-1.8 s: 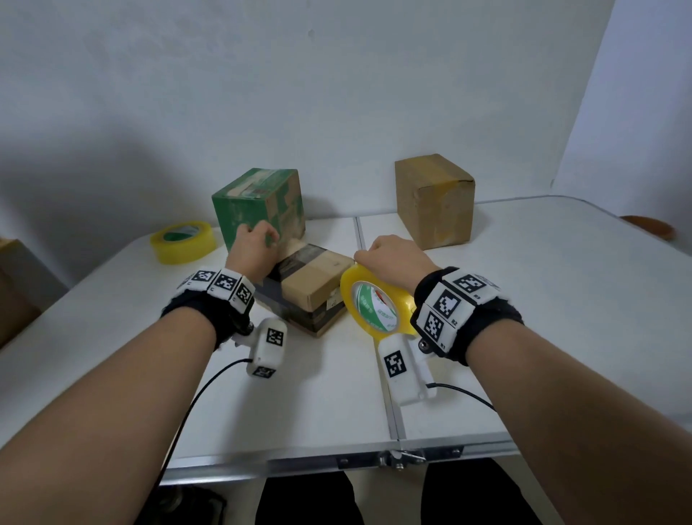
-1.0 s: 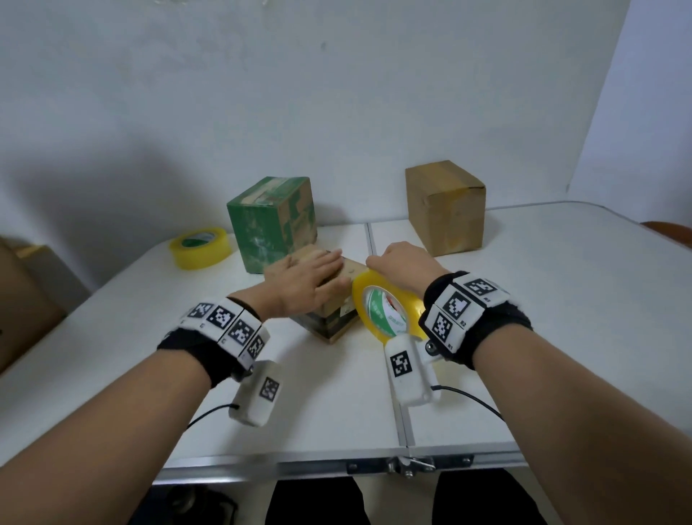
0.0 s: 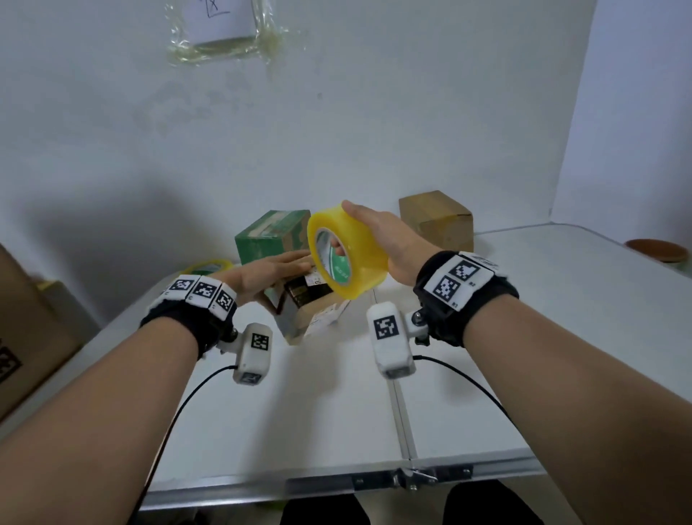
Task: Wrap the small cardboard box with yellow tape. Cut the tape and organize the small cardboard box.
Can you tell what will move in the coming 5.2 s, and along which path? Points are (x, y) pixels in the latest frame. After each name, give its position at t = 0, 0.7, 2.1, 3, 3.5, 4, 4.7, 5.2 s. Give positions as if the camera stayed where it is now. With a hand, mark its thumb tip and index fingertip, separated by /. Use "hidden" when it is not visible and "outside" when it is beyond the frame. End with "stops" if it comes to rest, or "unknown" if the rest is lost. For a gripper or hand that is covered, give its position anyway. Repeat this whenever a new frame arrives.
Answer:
small cardboard box with white label and black tape: (306, 302) (301, 286) (306, 283) (309, 277) stops
yellow tape roll: (346, 252) (323, 234) (344, 329) (344, 332) (343, 325) stops
red-handled scissors: hidden (379, 320) (379, 320) (379, 320) (379, 320) (381, 320) (358, 241) (325, 246)
left hand: (310, 265)/(316, 254) (311, 289)/(293, 241) (311, 275)/(290, 238) (313, 279)/(316, 244) (313, 277)/(324, 245) (315, 276)/(325, 245) (313, 278)/(326, 246) (304, 274)/(312, 243)
right hand: (334, 199)/(335, 223) (314, 189)/(310, 224) (327, 274)/(340, 299) (318, 274)/(334, 305) (358, 278)/(357, 304) (393, 334)/(408, 324) (366, 257)/(366, 251) (337, 260)/(338, 247)

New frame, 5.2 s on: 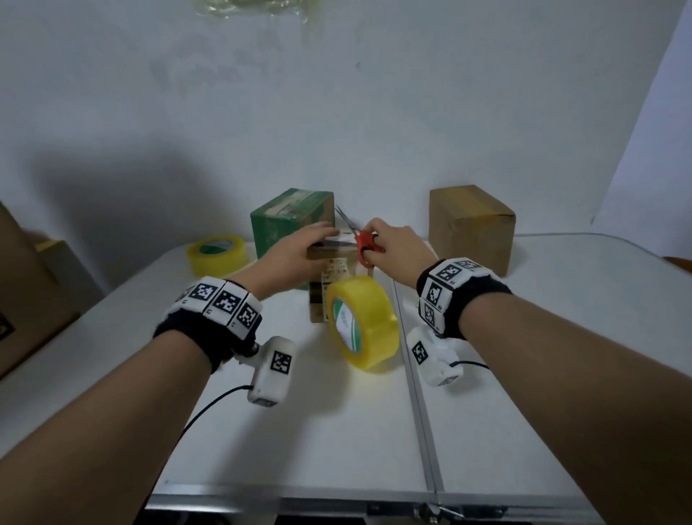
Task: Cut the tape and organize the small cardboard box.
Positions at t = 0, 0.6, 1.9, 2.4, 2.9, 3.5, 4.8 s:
yellow tape roll: (362, 322) (365, 324) (349, 330) (351, 333) (353, 336) (353, 337) (249, 348)
red-handled scissors: (361, 237) (363, 232) (379, 211) (403, 268) (391, 280) (379, 278) (418, 335)
left hand: (326, 264)/(338, 231) (376, 283)/(372, 292) (362, 284)/(360, 293) (363, 286)/(362, 294) (361, 289)/(360, 297) (368, 289)/(366, 298) (277, 324)/(279, 326)
right hand: (364, 252)/(366, 237) (365, 246)/(372, 235) (379, 226)/(372, 218) (386, 278)/(392, 288) (377, 294)/(383, 302) (371, 290)/(380, 294) (414, 354)/(437, 347)

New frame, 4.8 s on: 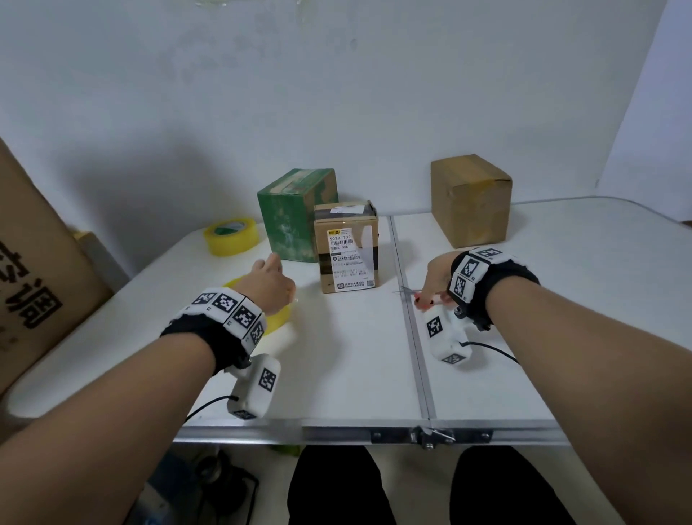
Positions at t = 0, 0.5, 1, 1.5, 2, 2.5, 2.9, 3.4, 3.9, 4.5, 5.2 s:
small cardboard box with white label and black tape: (347, 248) (347, 248) (341, 233) (340, 239) (341, 243) (346, 240) (349, 192) (349, 221) (365, 245) (364, 241) (366, 287)
left hand: (288, 291)/(290, 294) (301, 284)/(313, 281) (312, 231)/(336, 204) (316, 236)/(337, 209) (313, 241)/(334, 210) (337, 225)/(338, 213) (325, 182)/(309, 187) (337, 258)/(318, 240) (321, 264)/(333, 264) (325, 240)/(320, 235) (340, 249)/(350, 246)
right hand: (413, 312)/(435, 305) (424, 237)/(415, 242) (363, 177)/(352, 182) (343, 213)/(337, 208) (343, 234)/(342, 207) (356, 247)/(378, 227) (381, 214)/(390, 213) (398, 226)/(394, 214) (395, 231)/(392, 209) (402, 222)/(392, 246) (393, 263)/(407, 290)

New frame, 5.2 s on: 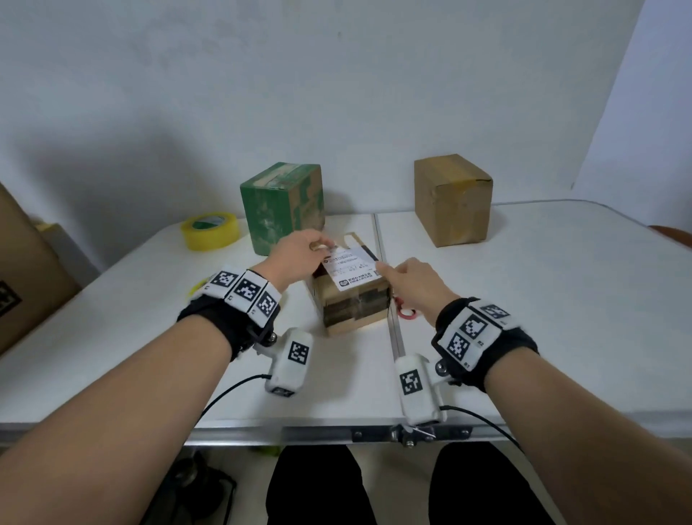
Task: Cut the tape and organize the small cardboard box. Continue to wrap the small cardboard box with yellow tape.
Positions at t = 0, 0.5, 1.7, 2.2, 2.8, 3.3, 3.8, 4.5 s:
small cardboard box with white label and black tape: (349, 284) (340, 286) (339, 285) (339, 285) (339, 285) (345, 275) stops
yellow tape roll: (211, 292) (225, 304) (243, 176) (272, 183) (369, 222) (406, 234) (423, 297) (410, 324)
left hand: (323, 245)/(333, 242) (274, 315)/(256, 277) (310, 200)/(288, 117) (324, 201)/(307, 134) (328, 186)/(323, 166) (350, 288)/(339, 242) (348, 197)/(358, 206) (391, 262)/(374, 256)
right hand: (377, 259)/(390, 287) (366, 249)/(372, 246) (313, 167)/(312, 167) (330, 157)/(327, 166) (375, 175)/(374, 175) (394, 185)/(394, 184) (380, 242)/(373, 245) (380, 254)/(369, 250)

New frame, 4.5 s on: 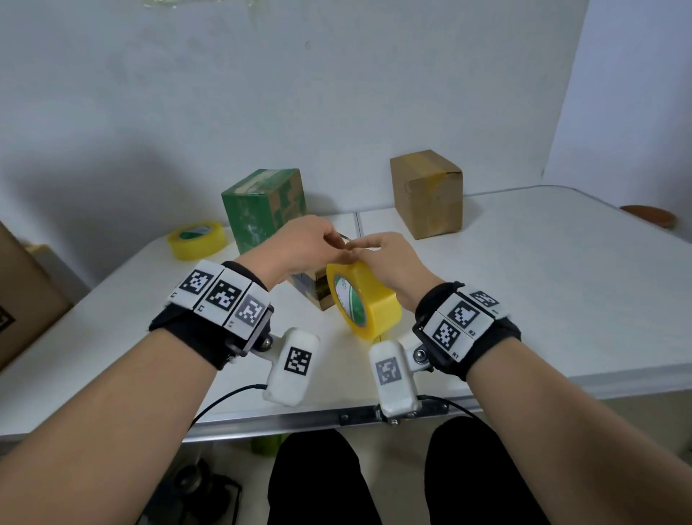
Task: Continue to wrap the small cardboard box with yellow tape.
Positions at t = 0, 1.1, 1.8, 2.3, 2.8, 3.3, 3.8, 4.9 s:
yellow tape roll: (363, 300) (362, 293) (361, 282) (359, 303) stops
left hand: (364, 254)/(350, 250) (345, 245)/(343, 238) (331, 230)/(331, 236) (299, 221)/(300, 224) (299, 233)/(299, 234) (303, 236)/(304, 238) (291, 237)/(299, 233) (284, 278)/(314, 238)
right hand: (355, 248)/(345, 245) (359, 240)/(365, 265) (352, 223)/(358, 244) (338, 242)/(353, 252) (335, 250)/(351, 250) (331, 253)/(344, 252) (330, 254)/(336, 254) (336, 250)/(338, 252)

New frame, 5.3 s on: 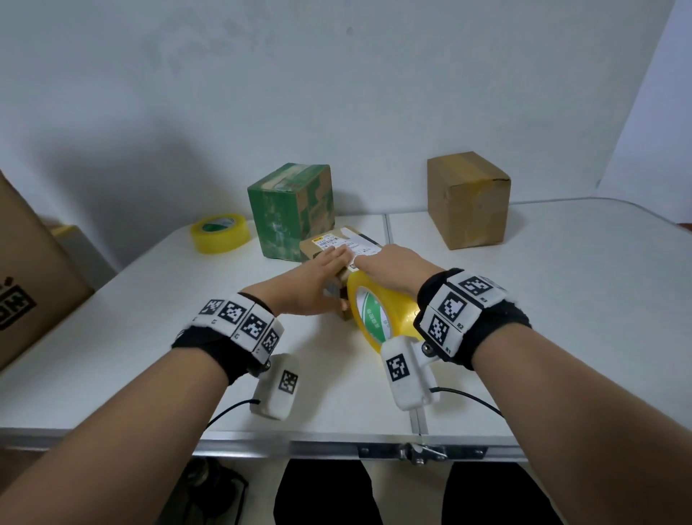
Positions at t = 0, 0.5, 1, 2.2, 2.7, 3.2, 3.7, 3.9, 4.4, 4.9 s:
small cardboard box with white label and black tape: (341, 265) (338, 266) (340, 260) (330, 258) (339, 248) (341, 246) stops
yellow tape roll: (385, 312) (382, 289) (339, 187) (366, 248) (368, 300) (369, 310) (370, 311) (370, 309) (367, 305) (360, 296)
left hand: (345, 304)/(348, 250) (348, 281)/(357, 250) (316, 223)/(327, 214) (333, 248)/(319, 216) (332, 250)/(316, 213) (329, 246)/(324, 207) (325, 250)/(341, 214) (331, 213)/(342, 219) (341, 236)/(341, 215) (341, 238)/(340, 210)
right hand: (360, 256)/(368, 259) (366, 234)/(374, 241) (330, 117)/(345, 147) (357, 183)/(359, 219) (361, 241)/(358, 281) (364, 253)/(367, 285) (358, 246)/(367, 276) (364, 244)/(369, 278) (366, 250)/(376, 289) (411, 312)/(429, 299)

